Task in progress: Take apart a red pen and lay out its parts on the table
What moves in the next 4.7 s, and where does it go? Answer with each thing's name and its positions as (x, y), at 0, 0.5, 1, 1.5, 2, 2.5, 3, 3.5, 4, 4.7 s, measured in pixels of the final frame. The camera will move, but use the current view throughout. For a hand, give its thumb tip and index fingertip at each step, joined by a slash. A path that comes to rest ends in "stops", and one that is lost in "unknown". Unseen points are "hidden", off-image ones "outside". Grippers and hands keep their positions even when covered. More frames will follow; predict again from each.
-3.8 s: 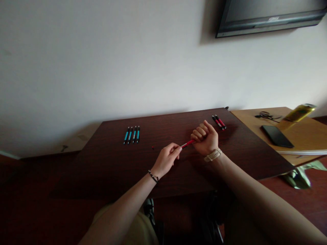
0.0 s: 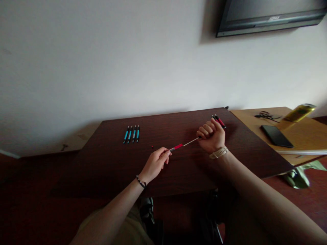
red pen barrel: (175, 148) (176, 148) (176, 146) (176, 144) (178, 146) (184, 151) (182, 150) (183, 151) (181, 148) (173, 144)
black pen grip with white ink refill: (192, 141) (192, 141) (184, 147) (183, 148) (182, 147) (180, 145) (177, 142) (178, 144) (182, 150) (182, 151)
left hand: (170, 151)/(171, 156) (170, 151)/(172, 156) (171, 150)/(173, 155) (173, 148)/(175, 153) (174, 149)/(176, 156) (177, 154)/(181, 161) (177, 151)/(180, 158) (177, 152)/(182, 153) (174, 150)/(178, 154) (169, 145)/(171, 150)
right hand: (210, 119)/(216, 132) (209, 119)/(214, 131) (192, 123)/(200, 135) (193, 123)/(199, 136) (192, 125)/(195, 136) (188, 127)/(182, 130) (184, 129)/(178, 132) (179, 141)/(176, 141) (181, 144)/(179, 143) (181, 142)/(176, 138)

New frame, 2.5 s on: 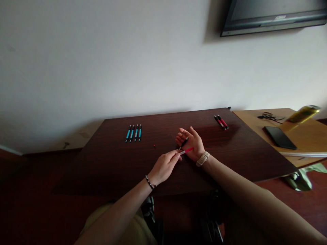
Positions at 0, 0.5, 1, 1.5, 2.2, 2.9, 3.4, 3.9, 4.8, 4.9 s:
red pen barrel: (186, 151) (184, 150) (185, 151) (183, 148) (176, 143) (172, 145) (171, 143) (169, 142) (164, 142) (163, 143)
black pen grip with white ink refill: (183, 144) (179, 142) (181, 144) (184, 150) stops
left hand: (180, 153)/(183, 161) (179, 151)/(182, 158) (179, 151)/(184, 153) (177, 149)/(180, 154) (171, 145)/(173, 150) (169, 144)/(170, 144) (170, 145)/(170, 141) (166, 142)/(166, 139) (164, 148)/(166, 148) (164, 151)/(167, 150)
right hand: (190, 126)/(184, 129) (186, 129)/(180, 132) (181, 141)/(178, 141) (183, 143)/(181, 142) (183, 142)/(178, 138) (178, 145)/(176, 144) stops

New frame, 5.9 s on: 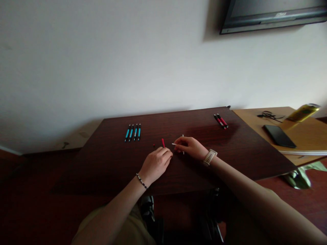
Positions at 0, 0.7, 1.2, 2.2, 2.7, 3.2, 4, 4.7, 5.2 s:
small silver pen clicker: (174, 144) (174, 143) (173, 144) (173, 145) (172, 145) (161, 141) hidden hidden (162, 145)
left hand: (171, 157)/(172, 158) (165, 154)/(171, 151) (161, 155)/(166, 153) (172, 147)/(173, 146) (171, 145)/(172, 146) (159, 142)/(162, 143) (164, 143)/(166, 144) (164, 144)/(166, 144) (162, 148)/(163, 146)

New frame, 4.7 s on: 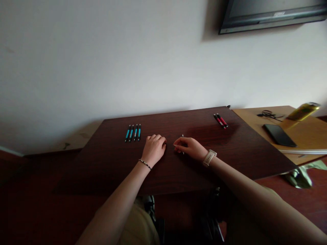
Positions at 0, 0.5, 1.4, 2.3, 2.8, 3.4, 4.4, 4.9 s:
small white pen cam piece: (174, 145) (174, 145) (174, 145) (174, 145) (174, 145) (175, 144) (169, 144) (167, 144)
left hand: (164, 144)/(166, 144) (162, 148)/(163, 146) (165, 142)/(165, 144) (164, 144)/(164, 145) (167, 144)/(169, 141) (173, 145)/(175, 145) (166, 143)/(167, 144) (160, 152)/(163, 137)

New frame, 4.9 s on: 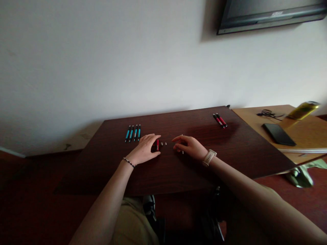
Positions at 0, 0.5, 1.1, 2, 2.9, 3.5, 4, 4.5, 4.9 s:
black pen grip with white ink refill: (182, 150) (182, 150) (182, 150) (182, 150) (180, 146) stops
left hand: (159, 152)/(162, 137) (161, 153)/(162, 137) (163, 145)/(166, 136) (162, 145)/(166, 140) (173, 148)/(177, 148) (180, 155)/(183, 157) (180, 156)/(183, 158) (182, 158)/(186, 159) (182, 155)/(186, 154)
right hand: (176, 146)/(172, 142) (177, 145)/(173, 141) (184, 139)/(180, 131) (182, 141)/(178, 132) (183, 144)/(178, 137) (183, 143)/(178, 141) stops

